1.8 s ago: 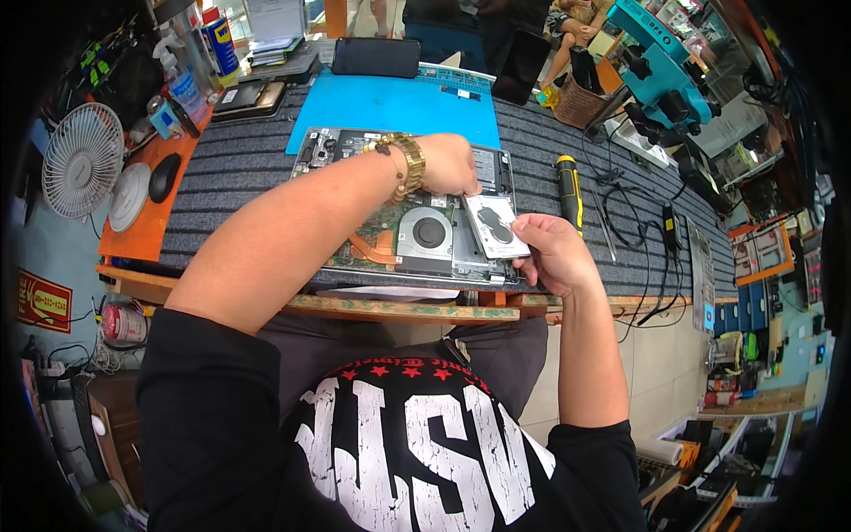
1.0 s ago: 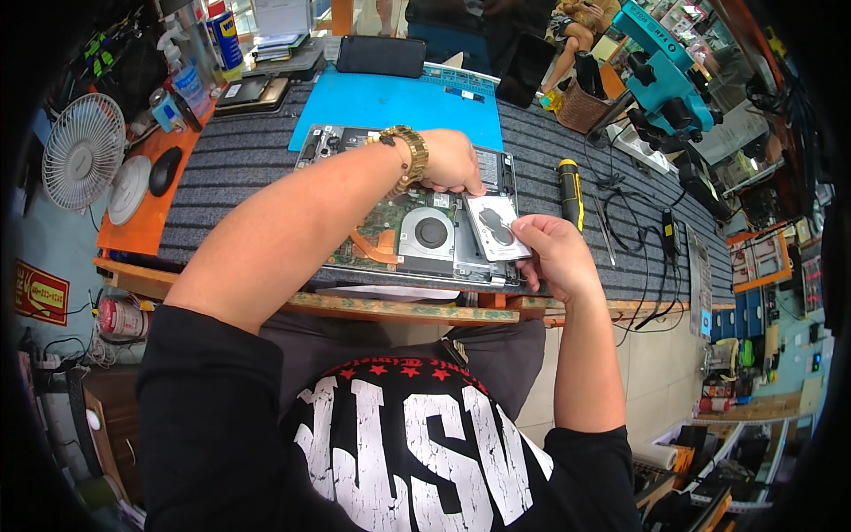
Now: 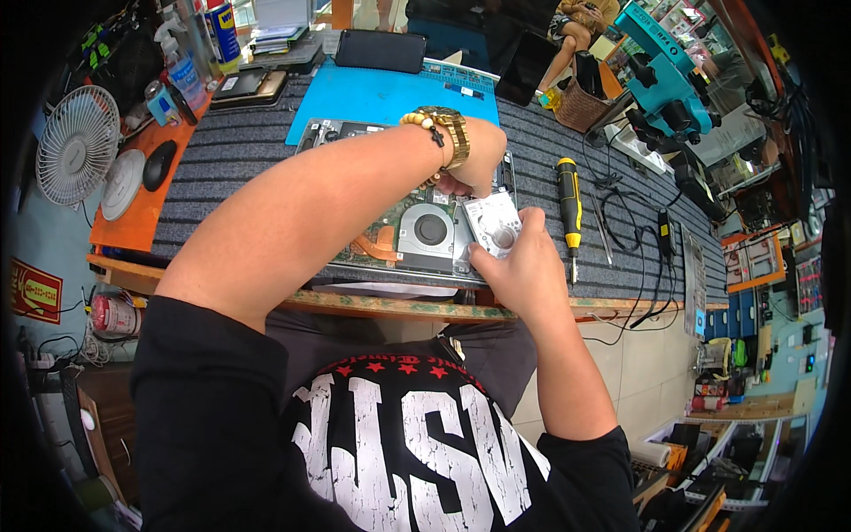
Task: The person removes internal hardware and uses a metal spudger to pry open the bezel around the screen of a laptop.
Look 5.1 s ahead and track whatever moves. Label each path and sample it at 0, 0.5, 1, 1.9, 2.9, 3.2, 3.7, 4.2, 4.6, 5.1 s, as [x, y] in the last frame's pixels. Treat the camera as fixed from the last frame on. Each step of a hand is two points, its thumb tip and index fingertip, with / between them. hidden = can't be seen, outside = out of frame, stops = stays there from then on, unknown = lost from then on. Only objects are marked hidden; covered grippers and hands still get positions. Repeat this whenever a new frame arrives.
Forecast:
silver 2.5-inch hard drive: [493, 226] [494, 223] [494, 225] [498, 220] [498, 218] [497, 215] [496, 215] [554, 195] [599, 132] [525, 120]
left hand: [476, 196]/[461, 191] [480, 200]/[462, 188] [481, 203]/[466, 186] [475, 179]/[470, 183] [471, 201]/[473, 193] [474, 201]/[476, 193] [471, 200]/[478, 194] [467, 198]/[461, 182] [377, 208]/[386, 184] [222, 223]/[223, 212]
right hand: [478, 250]/[522, 229] [478, 248]/[523, 227] [478, 248]/[523, 227] [489, 243]/[523, 225] [484, 233]/[519, 231] [478, 222]/[519, 231] [479, 222]/[522, 229] [559, 217]/[569, 205] [598, 151]/[595, 153] [531, 141]/[537, 113]

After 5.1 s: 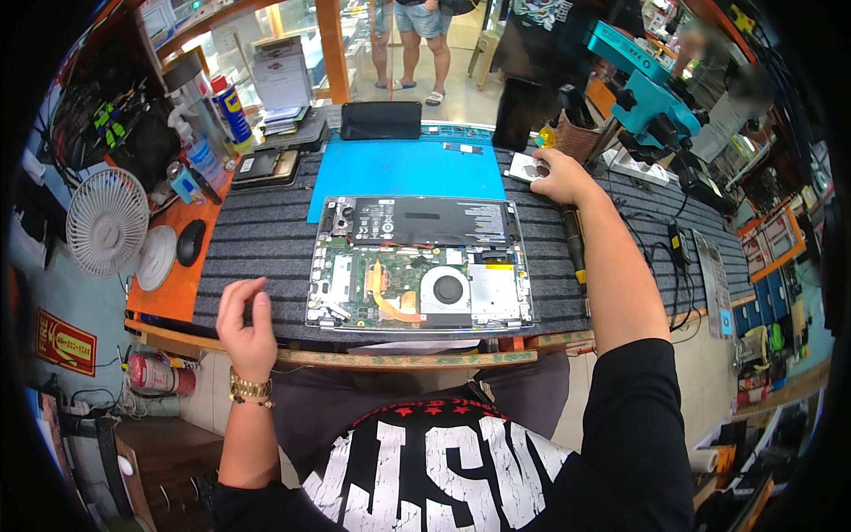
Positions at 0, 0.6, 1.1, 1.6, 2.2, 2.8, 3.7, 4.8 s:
small black vape device: [206, 188] [206, 188] [206, 188] [206, 188] [206, 188] [200, 183] [396, 526] [387, 527]
left hand: [261, 296]/[261, 286] [253, 285]/[262, 283] [177, 252]/[163, 242] [174, 257]/[158, 246] [177, 237]/[170, 236] [209, 175]/[201, 193] [420, 523]/outside outside
right hand: [537, 186]/[538, 156] [554, 187]/[544, 151] [618, 260]/[622, 235] [616, 270]/[618, 247] [606, 277]/[612, 251] [598, 273]/[605, 248] [606, 272]/[613, 248] [606, 271]/[615, 248]

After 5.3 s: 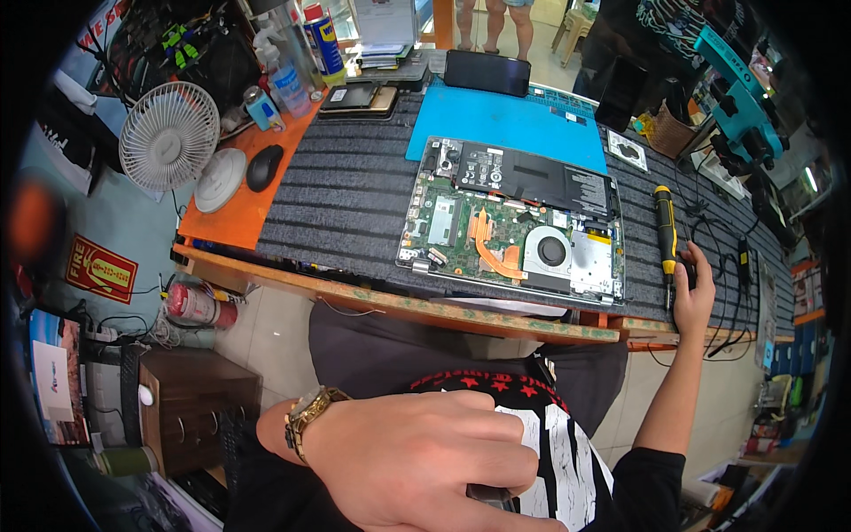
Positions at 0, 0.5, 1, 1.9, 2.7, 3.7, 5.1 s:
small black vape device: [492, 496] [510, 493] [518, 492] [517, 492] [500, 476] [259, 151] hidden
left hand: outside/[556, 523] outside outside/[566, 518] outside [472, 522]/[549, 502] [268, 155]/[281, 147] [318, 109]/[325, 130]
right hand: [682, 267]/[693, 244] [680, 266]/[692, 245] [681, 266]/[693, 245] [681, 266]/[693, 244] [683, 267]/[693, 246] [686, 268]/[694, 247] [714, 277]/[717, 255]

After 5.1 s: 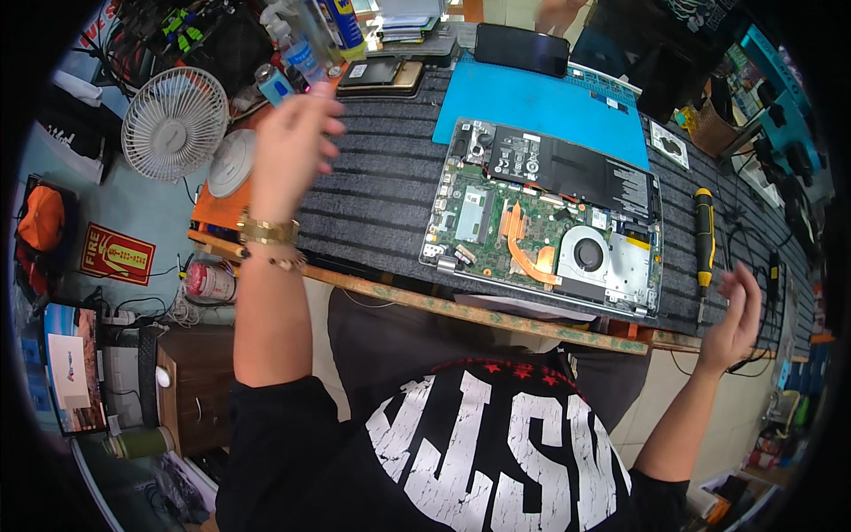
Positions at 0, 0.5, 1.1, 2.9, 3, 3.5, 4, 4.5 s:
laptop with exposed internals: [548, 213] [547, 214] [569, 197] [588, 207] [587, 208] [562, 202] [556, 206] [554, 212]
left hand: [328, 90]/[339, 112] [464, 135]/[447, 180] [390, 142]/[423, 131] [391, 79]/[418, 66] [409, 68]/[436, 59] [419, 74]/[436, 65] [472, 96]/[479, 99] [483, 115]/[474, 114]
right hand: [746, 292]/[751, 269] [661, 209]/[658, 217] [695, 240]/[689, 211] [721, 237]/[692, 195] [721, 235]/[692, 194] [733, 262]/[740, 249] [728, 265]/[733, 267] [732, 260]/[735, 265]

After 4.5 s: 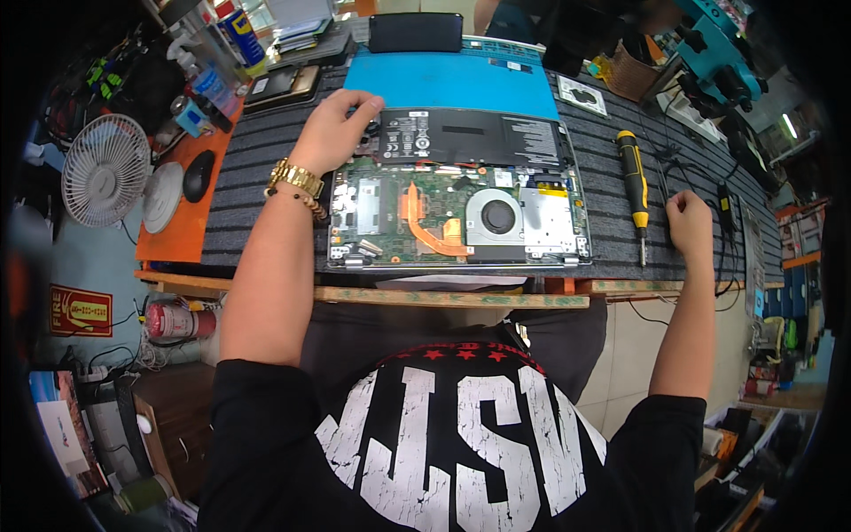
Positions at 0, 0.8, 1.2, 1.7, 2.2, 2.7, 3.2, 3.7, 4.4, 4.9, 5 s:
laptop with exposed internals: [460, 182] [480, 205] stops
metal tweezers: [666, 190] [665, 195] [529, 215] stops
left hand: [379, 103]/[375, 104] [412, 102]/[393, 92] [501, 142]/[489, 125] [496, 141]/[484, 124] unknown
right hand: [674, 201]/[678, 205] [669, 222]/[659, 223] [543, 232]/[553, 238] [534, 233]/[545, 233] [536, 231]/[543, 235] [534, 228]/[541, 233] [529, 229]/[539, 234] [530, 225]/[541, 233] stops

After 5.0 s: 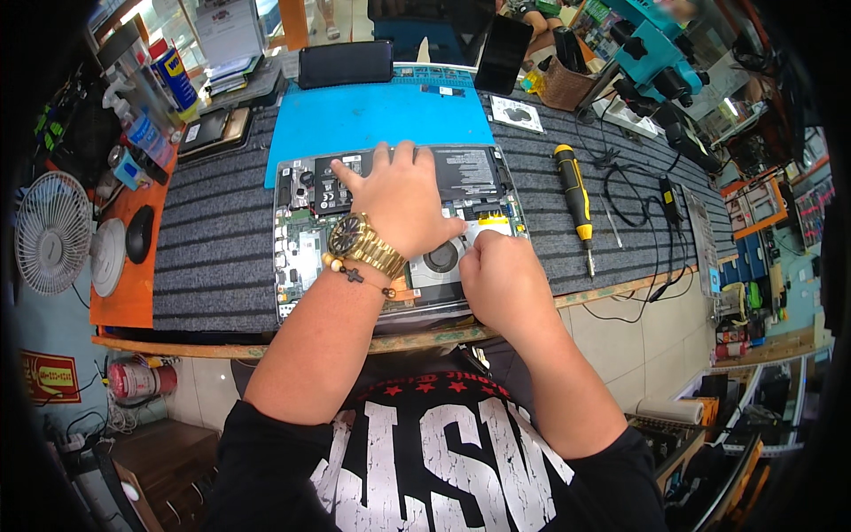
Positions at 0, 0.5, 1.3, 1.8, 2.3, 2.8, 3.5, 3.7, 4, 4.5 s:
metal tweezers: [468, 245] [469, 245] [465, 244] [470, 243] [478, 234] [556, 224] [527, 204] [534, 239] [510, 256] [513, 275]
right hand: [473, 252]/[482, 264] [473, 254]/[483, 264] [468, 257]/[481, 261] [480, 252]/[488, 265] [492, 245]/[497, 257] [537, 230]/[531, 222] [540, 225]/[532, 226] [538, 253]/[538, 254] [522, 271]/[525, 268] [524, 289]/[529, 290]

